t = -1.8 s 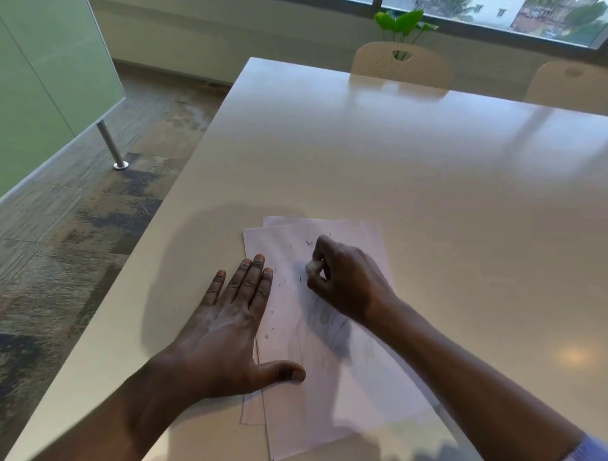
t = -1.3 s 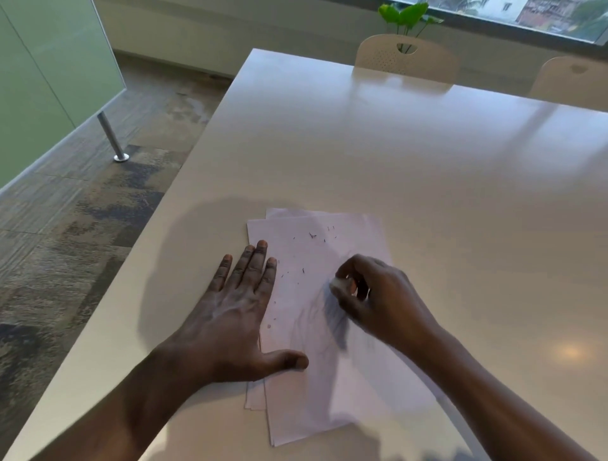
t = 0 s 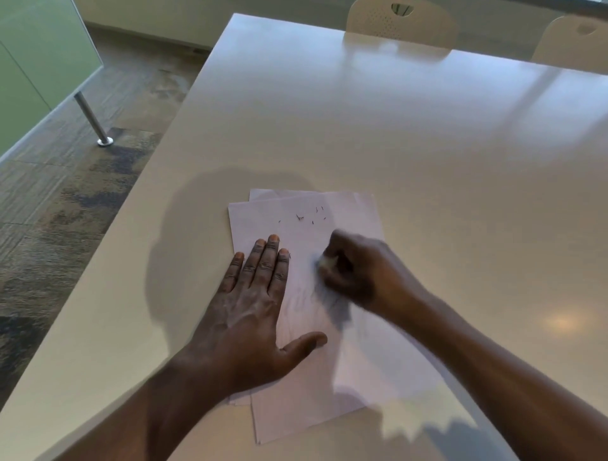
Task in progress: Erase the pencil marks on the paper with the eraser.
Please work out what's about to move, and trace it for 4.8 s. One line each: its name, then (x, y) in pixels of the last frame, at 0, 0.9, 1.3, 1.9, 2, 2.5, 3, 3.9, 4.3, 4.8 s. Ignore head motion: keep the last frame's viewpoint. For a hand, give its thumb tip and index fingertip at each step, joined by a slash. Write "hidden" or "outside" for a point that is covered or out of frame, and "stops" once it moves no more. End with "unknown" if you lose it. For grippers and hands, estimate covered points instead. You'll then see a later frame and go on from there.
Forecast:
small white eraser: (327, 262) (352, 215) (338, 219) (347, 250) (359, 234) (327, 266) (322, 297) (347, 242) (351, 262) (320, 305)
right hand: (320, 266)/(331, 265) (353, 214)/(360, 212) (338, 218)/(344, 215) (343, 252)/(354, 247) (355, 235)/(367, 232) (324, 270)/(334, 264) (321, 308)/(330, 298) (345, 245)/(355, 241) (354, 263)/(347, 255) (315, 313)/(324, 308)

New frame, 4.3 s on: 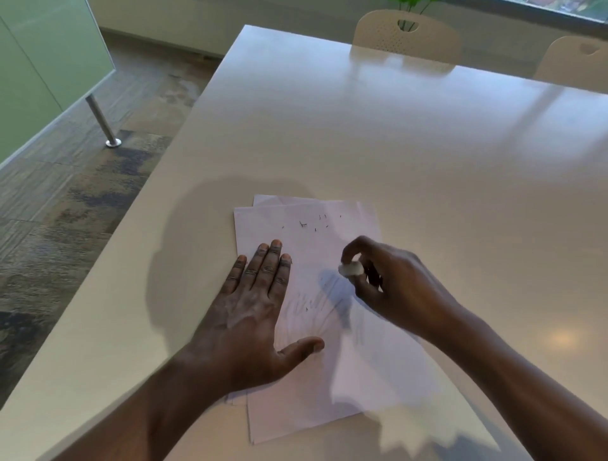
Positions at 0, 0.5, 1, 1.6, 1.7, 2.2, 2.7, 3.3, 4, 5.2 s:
small white eraser: (351, 269) (318, 310) (342, 264) (322, 286) (320, 294) (355, 271) (363, 258) (289, 341) (302, 287) (327, 274)
left hand: (317, 337)/(281, 252) (317, 335)/(282, 252) (317, 338)/(281, 251) (317, 337)/(280, 252) (316, 337)/(281, 251) (319, 337)/(281, 252) (320, 337)/(282, 250) (300, 364)/(259, 265) (304, 375)/(261, 266) (305, 367)/(262, 266)
right hand: (354, 270)/(347, 262) (314, 318)/(322, 313) (340, 261)/(350, 263) (322, 288)/(327, 287) (321, 298)/(326, 298) (352, 272)/(363, 273) (358, 258)/(372, 261) (290, 346)/(291, 333) (298, 288)/(300, 284) (321, 272)/(326, 266)

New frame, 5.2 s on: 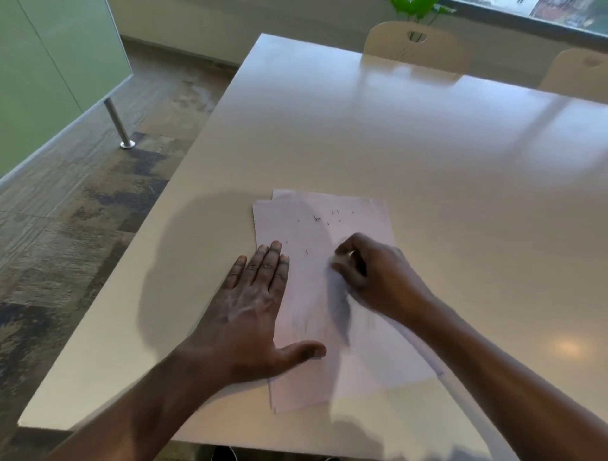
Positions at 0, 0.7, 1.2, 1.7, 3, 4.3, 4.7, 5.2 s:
small white eraser: (341, 259) (315, 264) (314, 212) (329, 255) (300, 313) (303, 292) (330, 293) (307, 323)
left hand: (323, 338)/(281, 251) (321, 318)/(284, 241) (318, 319)/(284, 240) (318, 319)/(283, 237) (319, 366)/(274, 269) stops
right hand: (336, 258)/(340, 252) (312, 266)/(313, 260) (313, 211)/(313, 205) (324, 258)/(328, 253) (296, 320)/(302, 309) (299, 294)/(306, 287) (325, 296)/(334, 289) (302, 328)/(310, 317)

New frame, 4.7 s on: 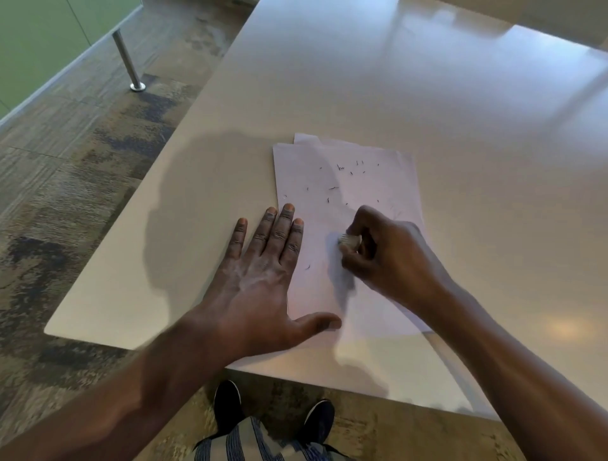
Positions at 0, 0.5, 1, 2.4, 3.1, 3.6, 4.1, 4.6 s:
small white eraser: (350, 243) (325, 269) (338, 262) (342, 278) (364, 251) (350, 284) (376, 251) (326, 281)
right hand: (345, 246)/(355, 239) (319, 274)/(329, 264) (329, 266)/(343, 260) (331, 292)/(347, 281) (358, 251)/(369, 245) (339, 298)/(354, 283) (370, 252)/(382, 247) (323, 287)/(332, 275)

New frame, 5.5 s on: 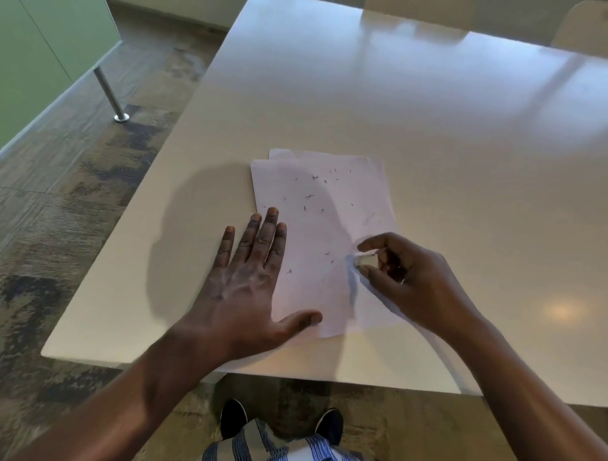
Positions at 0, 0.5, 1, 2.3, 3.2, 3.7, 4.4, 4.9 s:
small white eraser: (366, 260) (330, 281) (328, 258) (330, 287) (366, 243) (334, 280) (364, 255) (342, 280)
left hand: (317, 311)/(279, 220) (330, 312)/(300, 230) (331, 312)/(296, 230) (329, 314)/(297, 231) (332, 315)/(298, 232) (330, 316)/(298, 232) (359, 299)/(321, 218) (357, 306)/(320, 219)
right hand: (362, 268)/(360, 256) (323, 288)/(328, 278) (323, 262)/(329, 256) (324, 299)/(334, 290) (359, 246)/(373, 241) (331, 286)/(340, 276) (358, 261)/(364, 249) (339, 289)/(349, 279)

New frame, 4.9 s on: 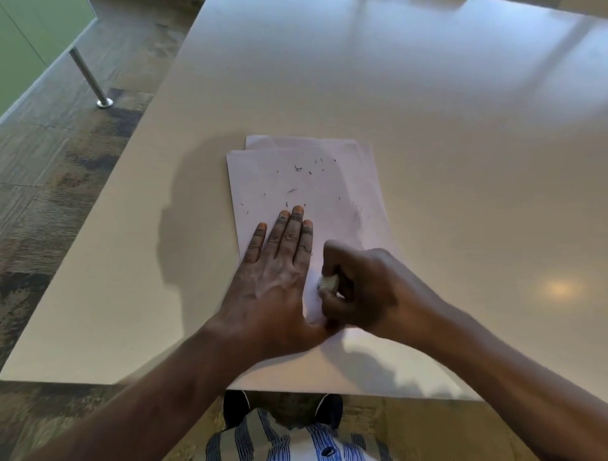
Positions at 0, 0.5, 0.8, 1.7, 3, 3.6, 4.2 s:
small white eraser: (329, 283) (347, 253) (341, 282) (357, 253) (365, 233) (343, 286) (368, 244)
right hand: (326, 292)/(336, 282) (340, 260)/(355, 249) (338, 299)/(349, 283) (352, 263)/(363, 246) (359, 238)/(367, 228) (341, 297)/(350, 287) (364, 248)/(376, 242)

